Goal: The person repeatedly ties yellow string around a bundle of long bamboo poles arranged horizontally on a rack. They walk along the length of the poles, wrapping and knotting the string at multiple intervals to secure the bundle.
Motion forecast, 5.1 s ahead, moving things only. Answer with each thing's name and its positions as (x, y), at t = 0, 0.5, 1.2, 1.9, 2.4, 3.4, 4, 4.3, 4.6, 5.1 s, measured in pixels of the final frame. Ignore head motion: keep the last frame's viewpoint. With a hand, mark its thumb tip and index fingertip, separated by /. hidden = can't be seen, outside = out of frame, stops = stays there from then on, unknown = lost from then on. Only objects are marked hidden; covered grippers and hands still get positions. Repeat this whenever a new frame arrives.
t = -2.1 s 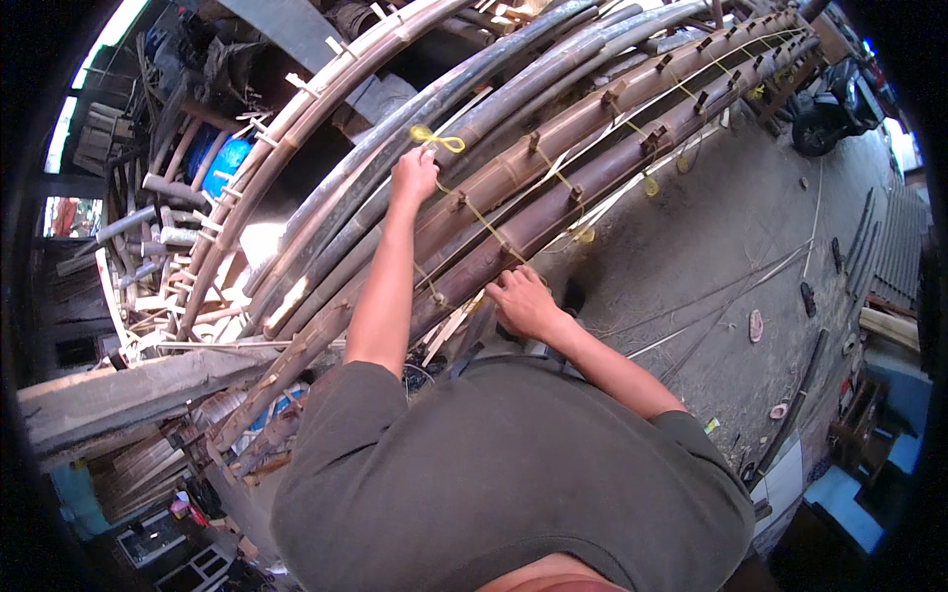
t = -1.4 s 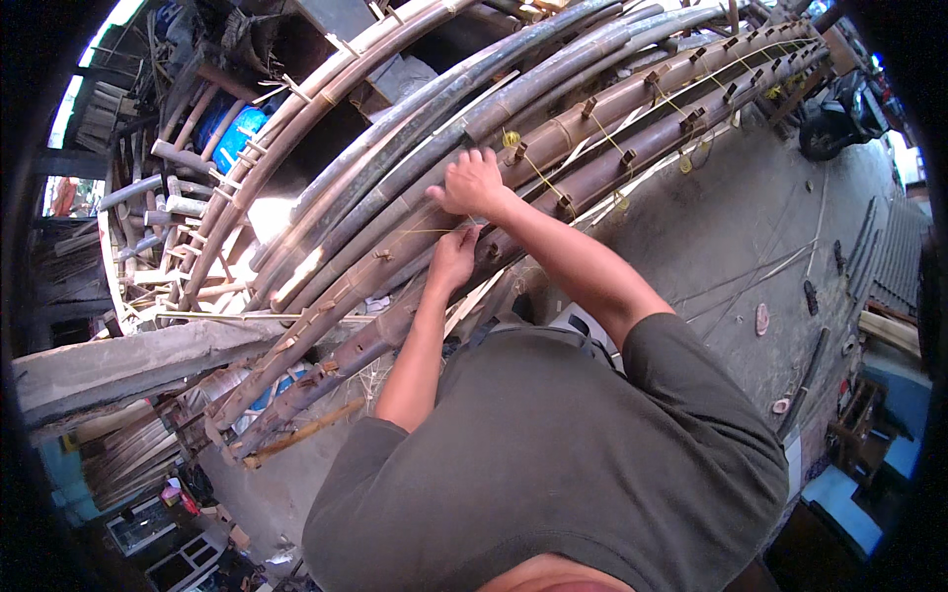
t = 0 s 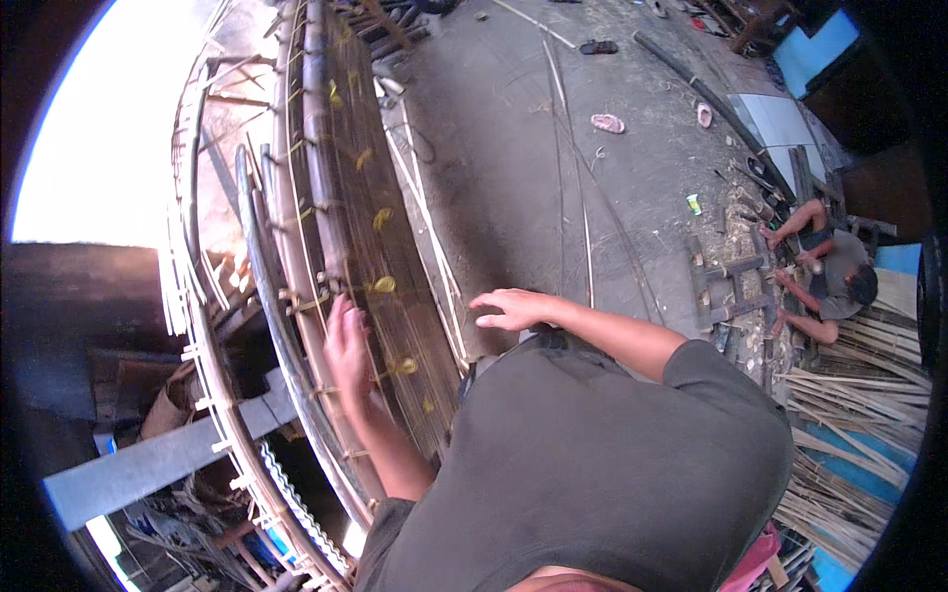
long thin bamboo strip: (563, 192) (563, 192) (563, 192) (549, 158) (577, 10) (299, 102) (286, 113) (289, 24) (296, 12) (298, 14)
yellow string bundle: hidden hidden hidden hidden hidden hidden hidden hidden (340, 26) (278, 18)
left hand: (350, 314)/(344, 299) (527, 140)/(560, 165) (499, 147)/(494, 155) (507, 179)/(498, 177) (498, 156)/(492, 163) (315, 249)/(331, 263) (259, 179)/(259, 191) (295, 18)/(288, 25) (297, 1)/(294, 5) (305, 6)/(307, 12)
right hand: (482, 325)/(472, 304) (558, 141)/(529, 160) (482, 136)/(477, 142) (550, 181)/(554, 183) (587, 54)/(586, 58) (301, 135)/(302, 147) (382, 55)/(384, 63) (397, 6)/(397, 11) outside outside

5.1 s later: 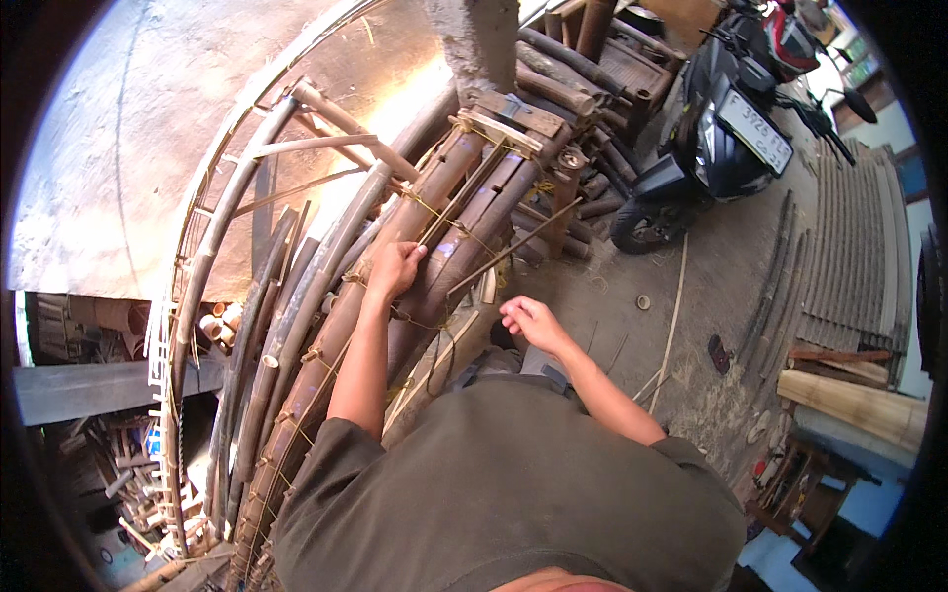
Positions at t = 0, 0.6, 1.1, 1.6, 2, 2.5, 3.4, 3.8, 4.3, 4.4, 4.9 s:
long thin bamboo strip: (388, 281) (394, 279) (394, 280) (409, 260) (414, 255) (427, 236) (359, 323) (345, 363) (358, 346) stops
yellow string bundle: (344, 279) (288, 115) (413, 197) (376, 174) (405, 176) (457, 182) hidden hidden hidden hidden hidden
yellow string bundle: hidden hidden (532, 313) (502, 261) hidden hidden hidden hidden hidden hidden hidden
yellow string bundle: hidden hidden hidden (547, 178) (536, 109) hidden hidden hidden hidden hidden hidden
yellow string bundle: hidden hidden hidden hidden hidden hidden hidden (245, 240) (362, 259) (304, 259) hidden
left hand: (423, 247)/(421, 253) (438, 227)/(425, 226) (440, 221)/(438, 225) (390, 169)/(385, 176) (485, 183)/(474, 180) (491, 160)/(490, 162) (332, 270)/(328, 267) (387, 301)/(384, 299) (365, 283)/(374, 282) (333, 243)/(341, 241) (298, 336)/(302, 331)
right hand: (509, 309)/(502, 314) (365, 220)/(378, 226) (475, 290)/(492, 294) (516, 230)/(516, 234) (534, 132)/(527, 142) (498, 162)/(513, 166) (435, 331)/(431, 344) (319, 286)/(329, 292) (407, 367)/(428, 370) (405, 368)/(423, 369) (383, 395)/(375, 402)

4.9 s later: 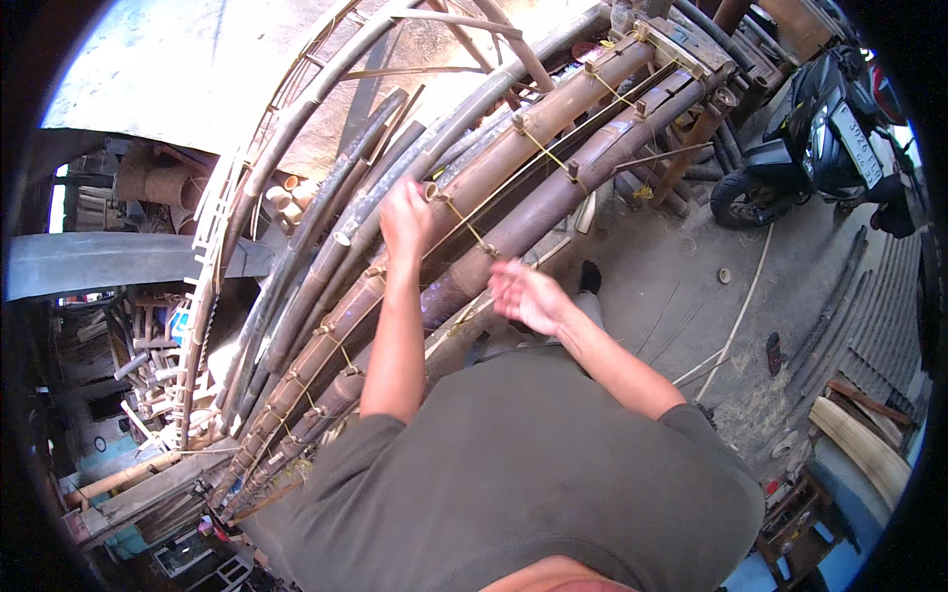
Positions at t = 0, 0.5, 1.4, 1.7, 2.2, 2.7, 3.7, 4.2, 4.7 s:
long thin bamboo strip: (432, 249) (405, 271) (396, 283) (353, 333) (386, 289) (393, 275) (362, 327) (346, 339) (339, 348)
yellow string bundle: hidden (421, 198) (459, 152) hidden hidden hidden hidden hidden hidden
yellow string bundle: hidden hidden hidden (368, 208) (323, 323) hidden hidden hidden hidden
yellow string bundle: hidden hidden hidden hidden (423, 379) (470, 353) hidden hidden hidden
yellow string bundle: hidden hidden hidden hidden hidden hidden (282, 404) (288, 342) (255, 271)
yellow string bundle: hidden hidden hidden hidden hidden hidden hidden (287, 411) (379, 420)
left hand: (417, 185)/(418, 185) (462, 215)/(462, 211) (374, 204)/(375, 201) (398, 289)/(390, 276) (389, 284)/(393, 281) (378, 231)/(378, 233) (361, 337)/(356, 333) (345, 341)/(353, 334) (306, 286)/(315, 282)
right hand: (511, 265)/(497, 273) (403, 181)/(417, 196) (423, 370)/(414, 358) (346, 300)/(345, 316) (409, 369)/(433, 367) (393, 396)/(384, 376) (288, 405)/(296, 401) (287, 334)/(305, 339) (368, 417)/(381, 411)

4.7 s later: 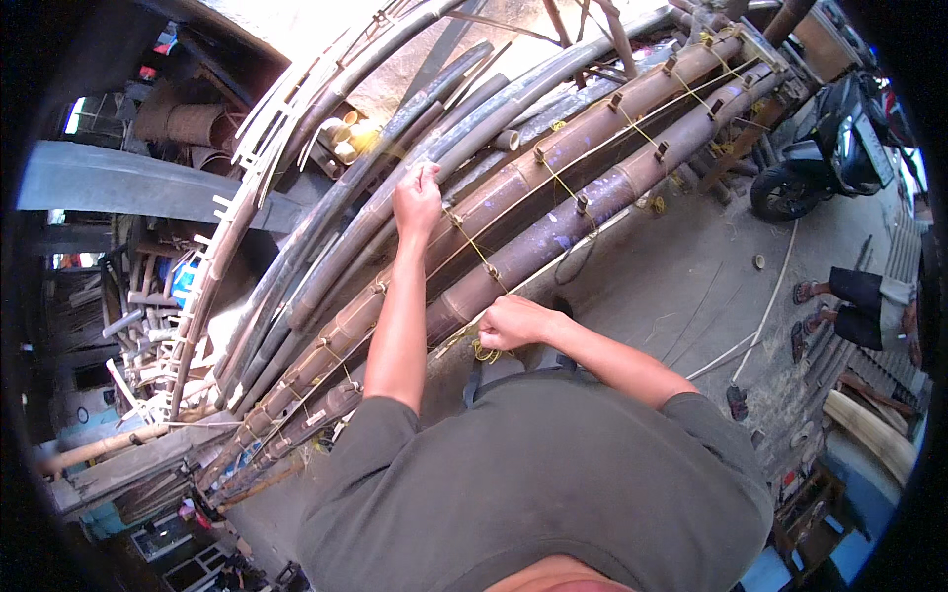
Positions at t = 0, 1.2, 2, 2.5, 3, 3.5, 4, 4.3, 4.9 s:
long thin bamboo strip: (452, 252) (373, 331) (328, 371) (340, 365) (337, 365) (352, 340) (352, 340) (352, 340) (341, 359)
yellow string bundle: hidden hidden hidden hidden (287, 375) (327, 324) (306, 275) (303, 295) (300, 342)
yellow string bundle: hidden hidden hidden hidden hidden hidden hidden (311, 451) (221, 450)
left hand: (430, 168)/(436, 168) (403, 300)/(408, 296) (354, 271)/(349, 267) (369, 355)/(365, 349) (352, 347)/(360, 342) (323, 336)/(336, 334) (321, 294)/(319, 303) (278, 352)/(282, 355) (307, 392)/(310, 385)
right hand: (484, 338)/(497, 333) (392, 378)/(417, 376) (441, 362)/(452, 357) (391, 375)/(378, 381) (310, 323)/(328, 298) (361, 419)/(378, 418) (356, 414)/(359, 405) (336, 404)/(330, 406) (220, 457)/(226, 446)

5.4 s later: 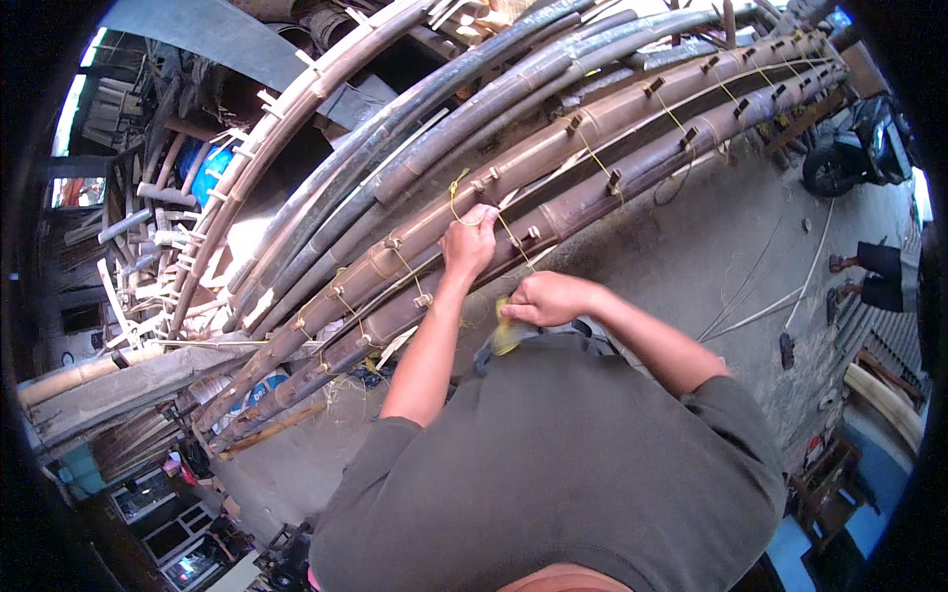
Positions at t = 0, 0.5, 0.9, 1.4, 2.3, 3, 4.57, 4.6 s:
long thin bamboo strip: (496, 210) (487, 212) (487, 212) (449, 232) (420, 268) stops
yellow string bundle: (456, 189) (497, 133) (438, 243) hidden hidden hidden hidden hidden
yellow string bundle: (505, 329) (528, 317) hidden hidden hidden hidden hidden hidden
yellow string bundle: hidden hidden hidden (376, 273) (410, 204) stops
yellow string bundle: hidden hidden hidden hidden hidden hidden (254, 315) (230, 304)
left hand: (494, 212)/(490, 213) (461, 142)/(460, 149) (409, 275)/(409, 271) (422, 259)/(425, 253) (359, 216)/(353, 207) (368, 304)/(375, 301) (326, 342)/(337, 335) (326, 343)/(336, 335)
right hand: (508, 313)/(530, 314) (512, 297)/(530, 298) (440, 314)/(434, 321) (371, 226)/(400, 221) (419, 350)/(415, 336) (307, 279)/(321, 288) (265, 320)/(282, 331) (260, 327)/(276, 340)

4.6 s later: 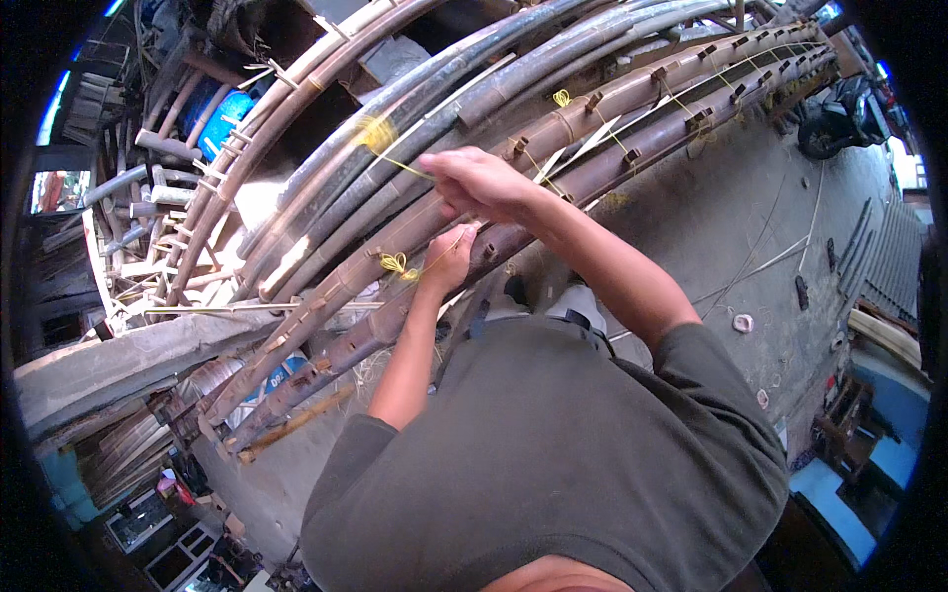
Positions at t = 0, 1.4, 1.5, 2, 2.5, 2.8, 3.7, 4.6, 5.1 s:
long thin bamboo strip: hidden (666, 322) (666, 322) (666, 322) (666, 322) (668, 291) (846, 183) (629, 66) (728, 50)
left hand: (472, 231)/(474, 227) (804, 225)/(785, 225) (815, 237)/(794, 250) (801, 265)/(784, 265) (727, 239)/(729, 224) (732, 247)/(734, 233) (829, 198)/(827, 182) (705, 49)/(692, 50) (820, 52)/(813, 45)
right hand: (424, 168)/(445, 192) (801, 259)/(789, 231) (806, 261)/(794, 235) (802, 252)/(790, 245) (714, 285)/(712, 290) (713, 296)/(713, 299) (883, 185)/(881, 179) (809, 115)/(804, 117) (839, 127)/(835, 128)

